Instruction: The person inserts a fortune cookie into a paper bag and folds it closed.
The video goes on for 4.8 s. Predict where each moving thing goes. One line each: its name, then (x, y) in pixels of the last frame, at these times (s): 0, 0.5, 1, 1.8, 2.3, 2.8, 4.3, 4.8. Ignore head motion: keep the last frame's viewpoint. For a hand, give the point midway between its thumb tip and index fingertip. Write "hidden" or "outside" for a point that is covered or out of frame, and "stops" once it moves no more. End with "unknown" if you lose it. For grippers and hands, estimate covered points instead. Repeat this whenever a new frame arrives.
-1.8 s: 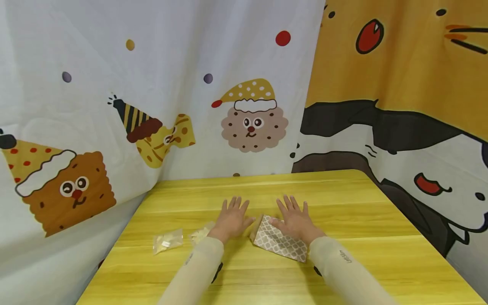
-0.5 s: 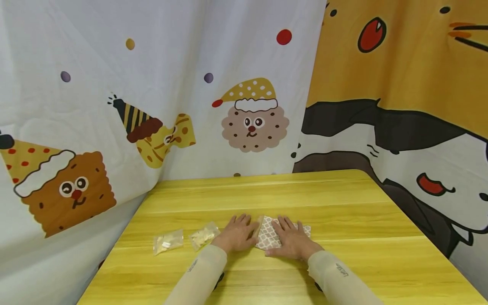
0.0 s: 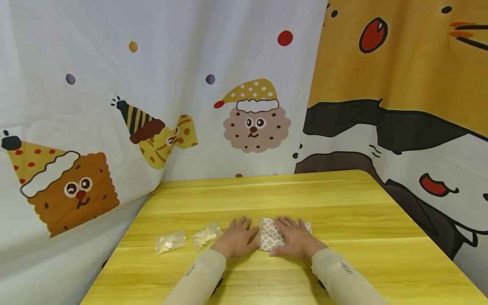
left hand: (261, 237) (260, 238) (265, 224) (265, 227) (263, 225) (260, 220) (247, 230) (232, 223)

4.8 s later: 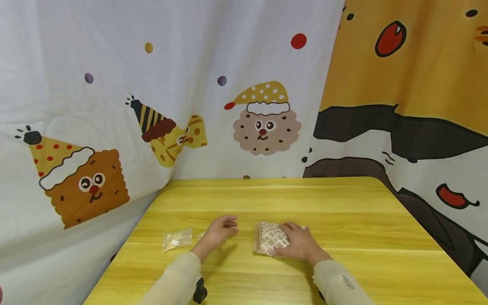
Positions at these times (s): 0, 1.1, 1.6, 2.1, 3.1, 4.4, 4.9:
fortune cookie in clear wrapper: (213, 235) (213, 235) (213, 236) (213, 234) (233, 231) (253, 236) (251, 237)
left hand: (238, 225) (209, 226) (208, 233) (209, 238) (231, 235) (252, 237) (243, 239)

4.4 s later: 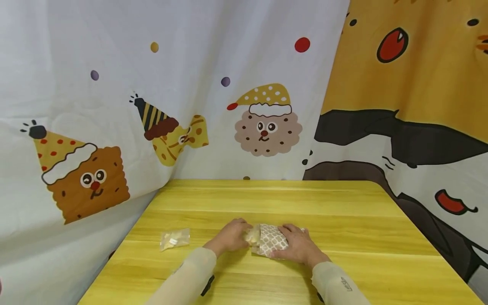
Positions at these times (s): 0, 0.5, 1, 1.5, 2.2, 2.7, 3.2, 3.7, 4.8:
left hand: (251, 238) (243, 240) (251, 240) (255, 244) (259, 246) (244, 238) (205, 232) (168, 235) (168, 245)

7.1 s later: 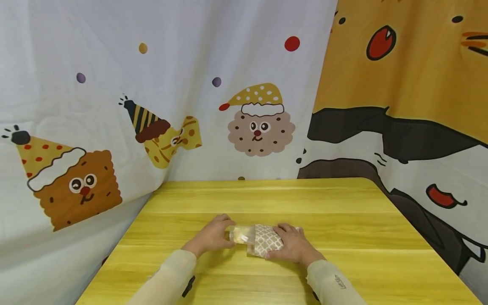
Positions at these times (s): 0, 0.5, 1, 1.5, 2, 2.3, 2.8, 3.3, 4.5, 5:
patterned brown paper bag: (275, 241) hidden hidden hidden (275, 241) (276, 241) (274, 237) (259, 222) (259, 222) (261, 228)
left hand: (237, 235) (252, 237) (244, 238) (254, 237) (253, 239) (258, 241) (246, 226) (261, 205) (257, 213) (257, 212)

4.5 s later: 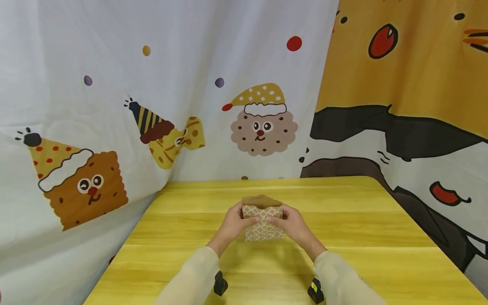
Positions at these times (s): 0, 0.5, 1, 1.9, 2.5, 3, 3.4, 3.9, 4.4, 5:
patterned brown paper bag: (263, 220) (265, 226) (266, 232) (264, 239) (263, 241) (264, 242) (265, 243) (266, 243) (266, 246) (268, 249)
left hand: (261, 211) (261, 210) (260, 214) (253, 219) (251, 212) (247, 213) (251, 217) (257, 220) (261, 220) (254, 224)
right hand: (268, 216) (272, 218) (270, 217) (277, 212) (278, 213) (277, 213) (275, 212) (271, 216) (265, 219) (267, 221)

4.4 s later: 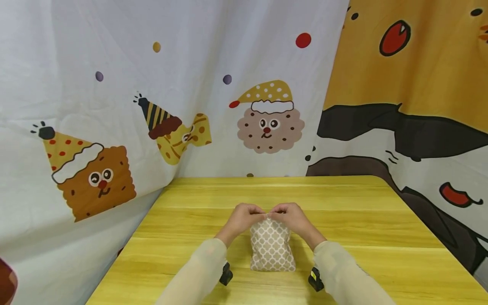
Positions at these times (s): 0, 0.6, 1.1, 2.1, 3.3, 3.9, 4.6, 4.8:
left hand: (267, 218) (260, 221) (261, 214) (259, 217) (256, 217) (266, 215) (263, 221) (262, 220)
right hand: (271, 216) (273, 219) (275, 219) (282, 213) (283, 218) (281, 218) (284, 220) (286, 220)

